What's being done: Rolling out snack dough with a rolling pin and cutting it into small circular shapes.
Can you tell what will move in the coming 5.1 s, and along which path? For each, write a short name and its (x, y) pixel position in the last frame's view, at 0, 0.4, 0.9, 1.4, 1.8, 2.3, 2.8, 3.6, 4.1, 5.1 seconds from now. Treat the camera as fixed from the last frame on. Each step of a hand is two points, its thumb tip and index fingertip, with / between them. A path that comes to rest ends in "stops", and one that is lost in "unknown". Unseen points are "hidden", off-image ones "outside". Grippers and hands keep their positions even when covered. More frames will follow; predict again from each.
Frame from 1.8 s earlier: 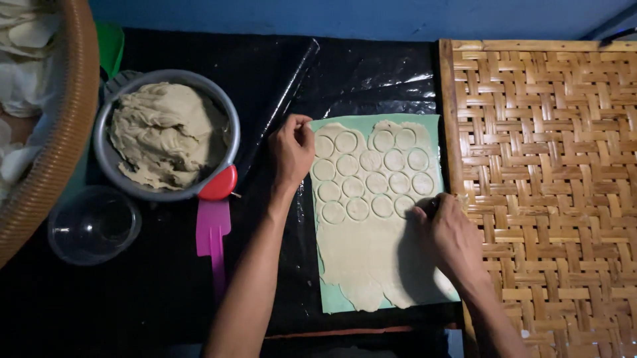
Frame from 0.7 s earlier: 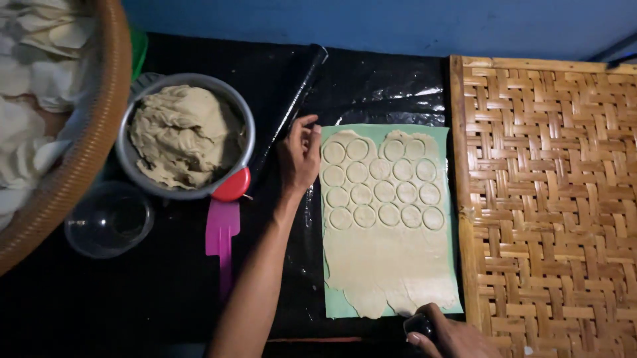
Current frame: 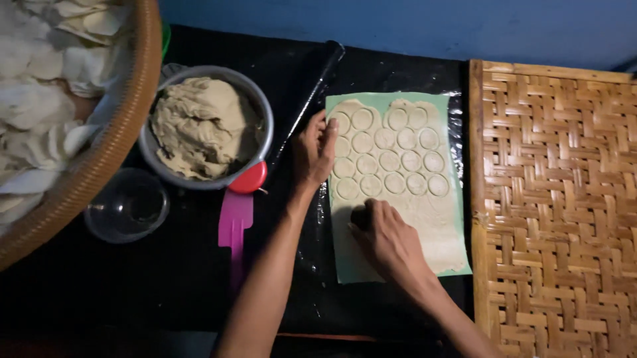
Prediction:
small dark round dough cutter: (360, 216) (344, 205) (358, 213) (343, 229) (351, 230) (369, 205) (374, 205) (387, 202) (425, 207) (438, 204)
right hand: (353, 228)/(371, 207) (333, 212)/(352, 204) (344, 218)/(363, 208) (337, 237)/(355, 225) (344, 235)/(363, 223) (366, 213)/(377, 201) (368, 210)/(383, 199) (395, 210)/(397, 195) (414, 207)/(437, 198) (421, 204)/(443, 202)

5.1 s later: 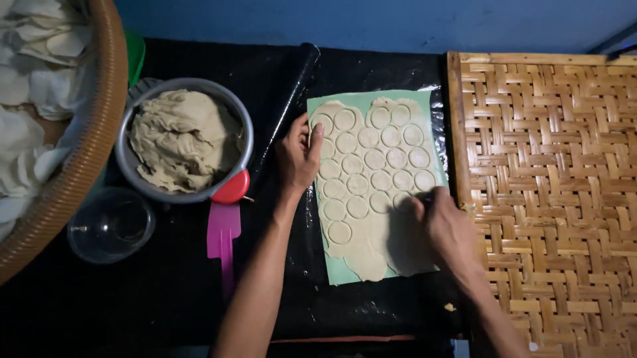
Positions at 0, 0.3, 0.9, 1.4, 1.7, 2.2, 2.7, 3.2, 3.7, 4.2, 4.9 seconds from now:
small dark round dough cutter: (427, 200) (428, 201) (431, 199) (389, 278) (380, 251) (357, 203) (357, 204) (385, 202) (381, 198) (415, 202) (409, 197)
green mat with rolled dough sheet: (378, 186) (380, 185) (378, 185) (378, 181) (375, 165) stops
left hand: (321, 127)/(313, 113) (323, 125)/(315, 111) (322, 126)/(316, 111) (314, 127)/(306, 110) (312, 127)/(296, 108) stops
right hand: (410, 202)/(432, 197) (416, 203)/(444, 198) (421, 202)/(445, 201) (386, 289)/(396, 268) (372, 253)/(384, 241) (354, 210)/(368, 198) (363, 207)/(370, 195) (373, 209)/(396, 199) (384, 204)/(391, 192) (402, 204)/(426, 194) (400, 199)/(423, 195)

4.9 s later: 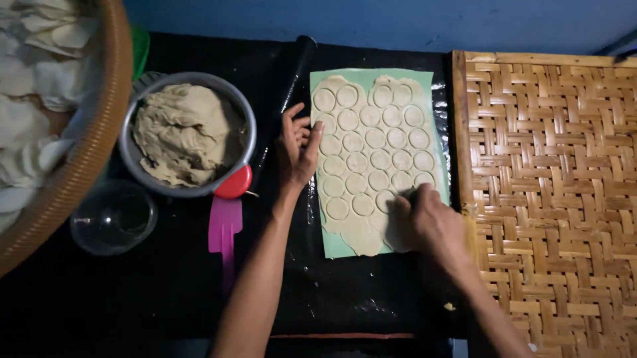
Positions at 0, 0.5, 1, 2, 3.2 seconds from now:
small dark round dough cutter: (412, 199) (411, 253) (437, 195) (407, 205) (385, 212)
right hand: (403, 200)/(426, 197) (404, 257)/(420, 245) (427, 201)/(454, 192) (398, 204)/(418, 199) (375, 217)/(394, 206)

